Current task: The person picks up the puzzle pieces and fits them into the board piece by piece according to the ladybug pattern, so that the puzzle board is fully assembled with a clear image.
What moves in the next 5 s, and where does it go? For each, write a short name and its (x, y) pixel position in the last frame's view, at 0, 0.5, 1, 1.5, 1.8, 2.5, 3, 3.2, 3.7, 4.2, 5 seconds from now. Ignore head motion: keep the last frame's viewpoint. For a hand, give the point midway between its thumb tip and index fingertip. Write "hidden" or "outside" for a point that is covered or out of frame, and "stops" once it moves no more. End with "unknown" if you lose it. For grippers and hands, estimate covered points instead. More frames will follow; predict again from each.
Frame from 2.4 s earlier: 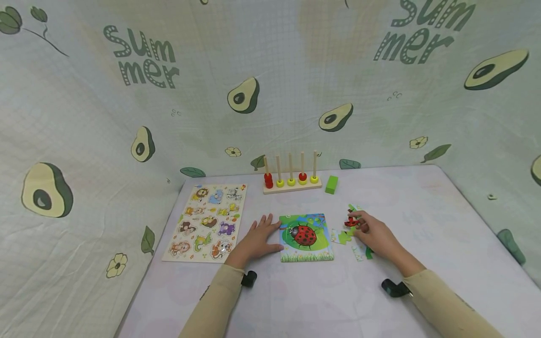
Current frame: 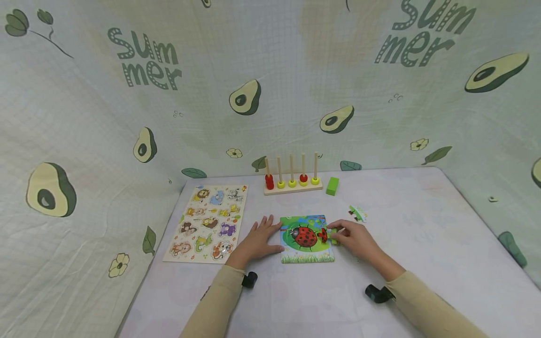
right hand: (332, 234) (325, 236) (321, 235) (320, 242) (321, 243) (321, 242) (323, 239) (328, 234) (348, 235) (362, 239) (363, 252)

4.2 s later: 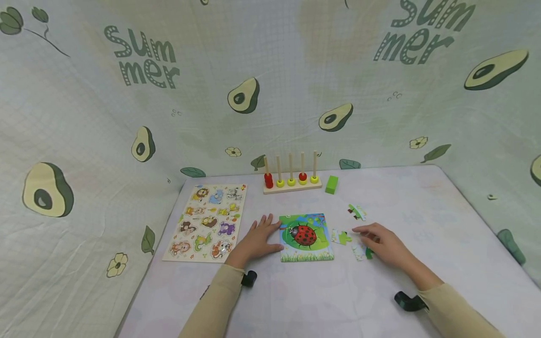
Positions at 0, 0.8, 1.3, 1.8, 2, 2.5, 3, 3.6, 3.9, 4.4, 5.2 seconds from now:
dark green and white corner puzzle piece: (362, 252) (362, 248) (358, 243) (356, 239) (353, 238) (344, 237) (332, 239) (318, 241) (311, 243) (298, 247) (292, 250)
right hand: (362, 237) (362, 250) (357, 242) (356, 239) (354, 236) (346, 234) (335, 236) (321, 238) (312, 241) (299, 245) (291, 246)

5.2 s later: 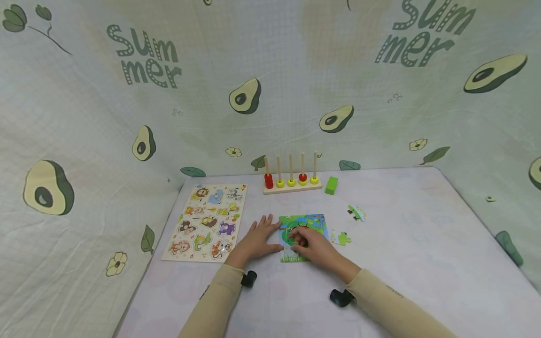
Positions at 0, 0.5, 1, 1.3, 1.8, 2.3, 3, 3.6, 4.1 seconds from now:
right hand: (291, 246) (291, 248) (291, 249) (291, 249) (293, 251) (293, 251) (292, 252) (294, 249) (304, 246)

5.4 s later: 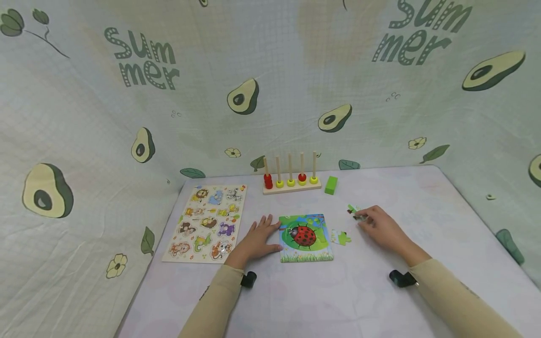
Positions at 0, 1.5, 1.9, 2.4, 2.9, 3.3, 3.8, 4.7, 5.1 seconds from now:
green and white puzzle piece with dark tab: (356, 213) (363, 213) (366, 213) (371, 216) (367, 221) (360, 223) (352, 228) (332, 237) (323, 243)
right hand: (362, 221) (366, 210) (372, 210) (376, 214) (374, 218) (368, 221) (358, 226) (340, 239) (331, 242)

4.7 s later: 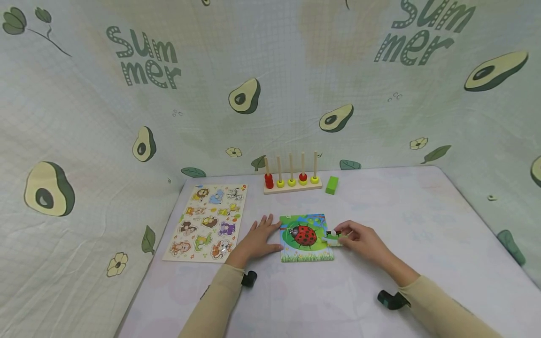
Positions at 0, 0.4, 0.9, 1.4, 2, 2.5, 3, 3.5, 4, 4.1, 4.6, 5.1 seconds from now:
green and white puzzle piece with dark tab: (333, 238) (324, 243) (315, 247) (308, 250) stops
right hand: (341, 239) (332, 242) (320, 248) (314, 251) (310, 251) (308, 253) (307, 255) (307, 254) (316, 248) (322, 246) (340, 242) (345, 240)

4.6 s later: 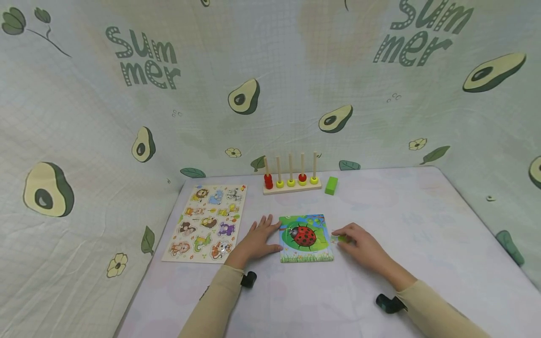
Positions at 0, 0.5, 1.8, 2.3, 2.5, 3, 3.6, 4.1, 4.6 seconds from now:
light green and white corner puzzle piece: (340, 238) (341, 237) (340, 235) (340, 235) (340, 235) (340, 236) (338, 238) (330, 243) (323, 246)
right hand: (339, 243) (344, 240) (347, 235) (346, 233) (346, 234) (345, 233) (342, 234) (335, 240) (328, 245)

